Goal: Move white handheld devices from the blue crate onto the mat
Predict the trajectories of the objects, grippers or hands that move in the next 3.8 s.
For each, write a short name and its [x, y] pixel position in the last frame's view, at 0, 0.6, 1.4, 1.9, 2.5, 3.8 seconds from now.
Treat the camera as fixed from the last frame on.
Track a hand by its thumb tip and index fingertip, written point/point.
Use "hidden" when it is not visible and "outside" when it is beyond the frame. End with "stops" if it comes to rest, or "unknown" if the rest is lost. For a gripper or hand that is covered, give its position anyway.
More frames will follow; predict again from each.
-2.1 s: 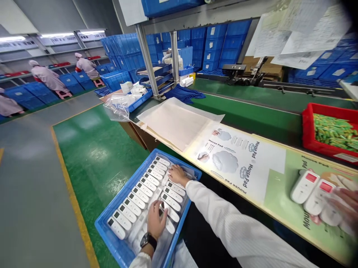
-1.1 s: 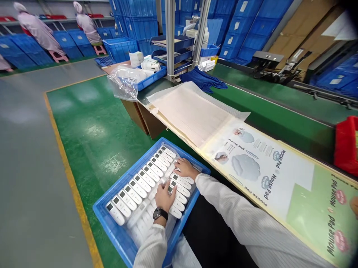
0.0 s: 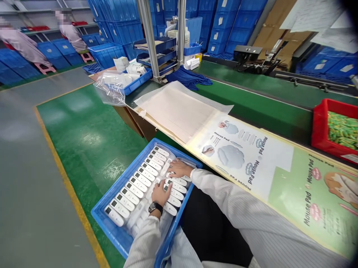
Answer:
bunch of white handheld devices: [178, 180] [179, 180] [183, 174] [183, 172] [182, 173] [181, 177]
right hand: [169, 177]/[168, 172] [168, 178]/[167, 174] [175, 168]/[176, 166] [178, 165]/[180, 162] [170, 169]/[172, 166] [174, 178]/[172, 169]

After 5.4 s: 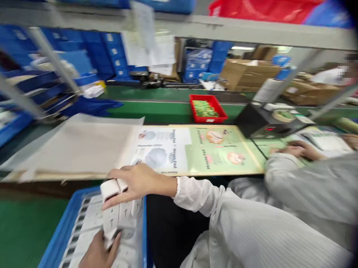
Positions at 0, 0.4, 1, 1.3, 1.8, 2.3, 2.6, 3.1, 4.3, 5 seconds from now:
bunch of white handheld devices: [122, 205] [213, 152] [233, 150] [229, 145] [239, 144] [236, 143] [238, 141] [241, 149] [247, 148] [247, 148]
bunch of white handheld devices: hidden hidden [203, 147] [198, 148] [196, 143] [196, 143] [196, 143] [196, 143] [194, 144] [198, 145]
right hand: [102, 210]/[107, 181] [188, 148]/[190, 141] [213, 142]/[212, 139] [214, 132]/[215, 134] [234, 159]/[235, 151] [226, 157]/[229, 147] [227, 156]/[227, 147] [229, 161]/[231, 152] [200, 153]/[201, 144] [202, 167]/[203, 153]

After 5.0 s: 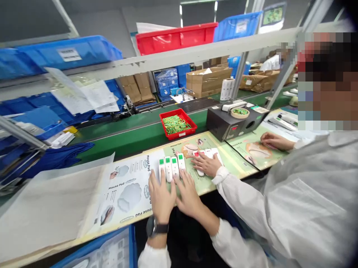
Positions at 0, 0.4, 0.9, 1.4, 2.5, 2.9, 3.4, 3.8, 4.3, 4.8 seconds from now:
left hand: [171, 182]/[163, 169] outside outside outside outside outside outside outside outside outside
right hand: [176, 195]/[173, 179] [174, 255]/[166, 244] outside outside outside outside outside outside outside outside

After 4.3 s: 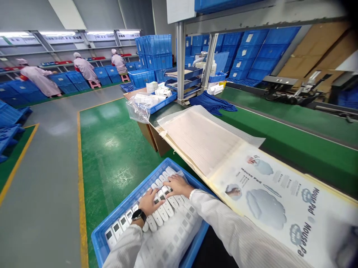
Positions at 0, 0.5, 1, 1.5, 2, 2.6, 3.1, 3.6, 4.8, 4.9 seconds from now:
bunch of white handheld devices: [173, 199] [169, 208] [170, 205] [205, 208] outside outside outside outside outside outside
bunch of white handheld devices: [157, 214] [156, 220] [156, 220] [163, 207] [275, 215] [312, 234] [343, 245] [332, 238] [324, 235] [317, 233]
left hand: [164, 200]/[159, 191] [165, 203]/[162, 192] [165, 205]/[160, 195] [169, 206]/[166, 194] [317, 216]/[294, 189] outside/[346, 228] outside outside [312, 264]/[319, 242] [302, 256]/[314, 237]
right hand: [166, 198]/[166, 186] [167, 209]/[165, 194] [170, 206]/[169, 192] [194, 212]/[199, 181] outside outside outside outside outside/[351, 248] outside/[346, 244]

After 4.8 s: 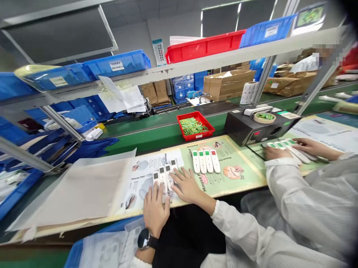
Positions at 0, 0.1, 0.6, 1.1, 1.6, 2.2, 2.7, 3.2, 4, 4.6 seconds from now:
bunch of white handheld devices: [166, 179] [166, 180] [167, 175] [178, 169] [179, 171] [179, 171] [179, 171] [179, 171] [179, 171] [187, 165]
bunch of white handheld devices: hidden hidden hidden hidden outside outside outside outside [149, 193] [170, 178]
left hand: [167, 198]/[163, 185] [165, 199]/[163, 185] [164, 187]/[164, 177] [167, 193]/[165, 179] outside outside outside outside [159, 180]/[154, 178] [176, 164]/[172, 162]
right hand: [172, 188]/[170, 174] [172, 188]/[170, 175] [170, 189]/[169, 175] [178, 183]/[178, 172] [177, 190]/[181, 193] [174, 193]/[179, 192] [174, 192]/[179, 192] [173, 193]/[177, 193] [176, 192]/[178, 195] [185, 169]/[184, 157]

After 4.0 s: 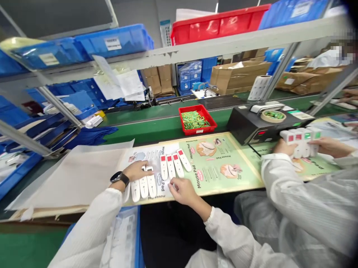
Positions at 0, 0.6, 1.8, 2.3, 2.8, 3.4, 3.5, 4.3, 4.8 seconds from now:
bunch of white handheld devices: [175, 164] [184, 159] [199, 161] [221, 159] [233, 160] stops
bunch of white handheld devices: [143, 184] [165, 171] [175, 170] [191, 165] stops
left hand: [154, 172]/[149, 170] [173, 158]/[169, 155] [175, 159]/[167, 151] [190, 174]/[186, 160] [195, 176]/[189, 164] [195, 174]/[191, 164] [186, 180]/[186, 170] outside outside
right hand: [170, 186]/[172, 189] [181, 164]/[181, 151] [198, 168]/[196, 157] [208, 175]/[207, 164] [194, 177]/[194, 165] [195, 174]/[196, 163] [194, 174]/[196, 163] [186, 186]/[194, 172] [188, 184]/[193, 173]

